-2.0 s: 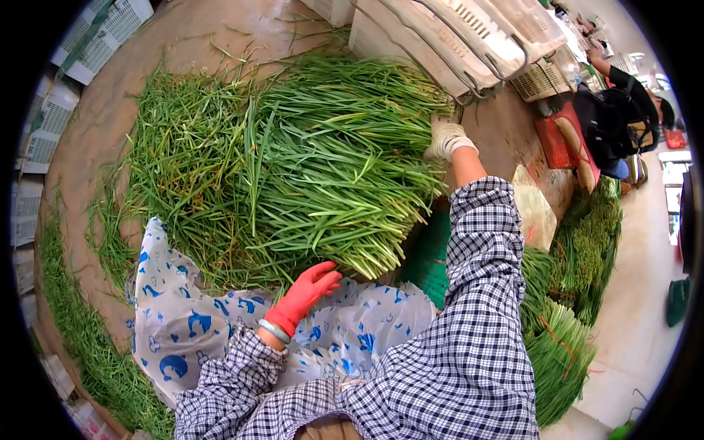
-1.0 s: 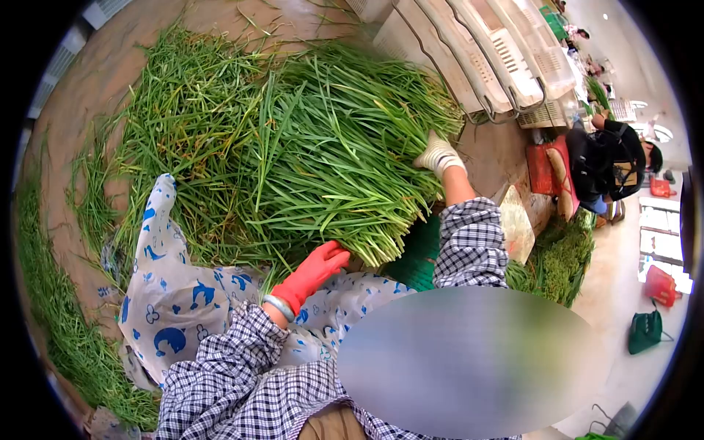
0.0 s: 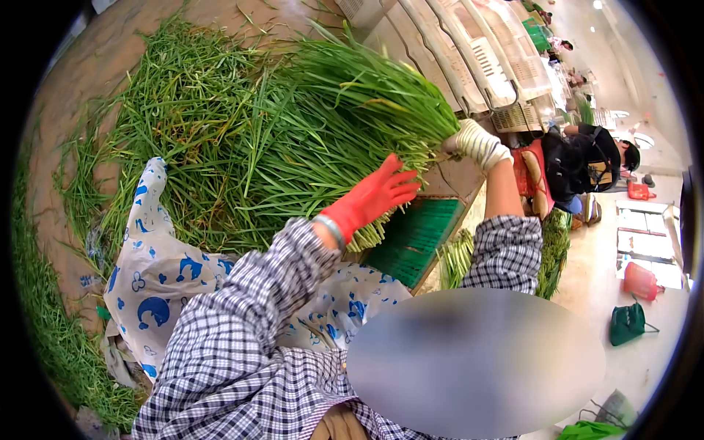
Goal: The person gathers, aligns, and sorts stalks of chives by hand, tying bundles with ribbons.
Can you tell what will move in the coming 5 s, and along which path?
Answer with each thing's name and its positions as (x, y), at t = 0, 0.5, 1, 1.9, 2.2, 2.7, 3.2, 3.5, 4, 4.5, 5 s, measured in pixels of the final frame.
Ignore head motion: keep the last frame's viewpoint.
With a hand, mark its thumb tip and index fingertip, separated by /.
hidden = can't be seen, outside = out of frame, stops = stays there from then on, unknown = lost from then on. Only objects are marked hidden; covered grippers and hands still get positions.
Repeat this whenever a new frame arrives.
bunch of green chives: (385, 88) (436, 95) (481, 95) (468, 127) (340, 273) (278, 240) (287, 255) (289, 279) (233, 266) (200, 300) (190, 307)
left hand: (388, 157)/(407, 165) (398, 144)/(393, 140) (429, 125)/(434, 136) (316, 149)/(264, 80) (312, 263)/(365, 156) (208, 256)/(246, 236) (212, 242)/(271, 209) (235, 244)/(281, 235) (257, 347)/(249, 305) (235, 411)/(204, 360) (222, 401)/(199, 367)
right hand: (440, 149)/(440, 142) (503, 155)/(499, 135) (543, 168)/(536, 147) (592, 155)/(585, 105) (525, 212)/(485, 182) (298, 225)/(303, 159) (236, 264)/(258, 224) (259, 291)/(258, 252) (280, 250)/(252, 217) (303, 103)/(283, 99) (220, 320)/(204, 270)

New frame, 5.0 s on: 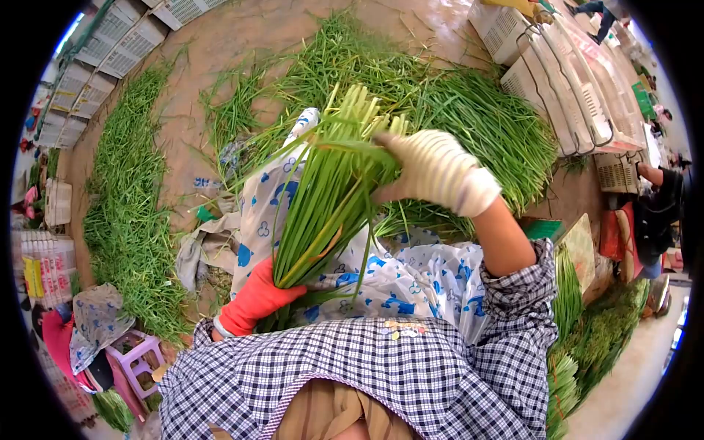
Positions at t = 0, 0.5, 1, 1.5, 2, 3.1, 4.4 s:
bunch of green chives: (330, 198) (323, 205) (313, 209) (318, 208) (327, 212) (339, 212) (307, 205)
left hand: (304, 295)/(304, 252) (302, 298)/(301, 255) (302, 300)/(303, 257) (300, 302)/(303, 253) (302, 306)/(305, 259) (307, 307)/(309, 262) (292, 306)/(302, 261)
right hand: (382, 180)/(387, 142) (457, 21)/(445, 22) (324, 191)/(334, 131) (369, 125)/(371, 111) (354, 74)/(376, 56) (324, 91)/(339, 78) outside

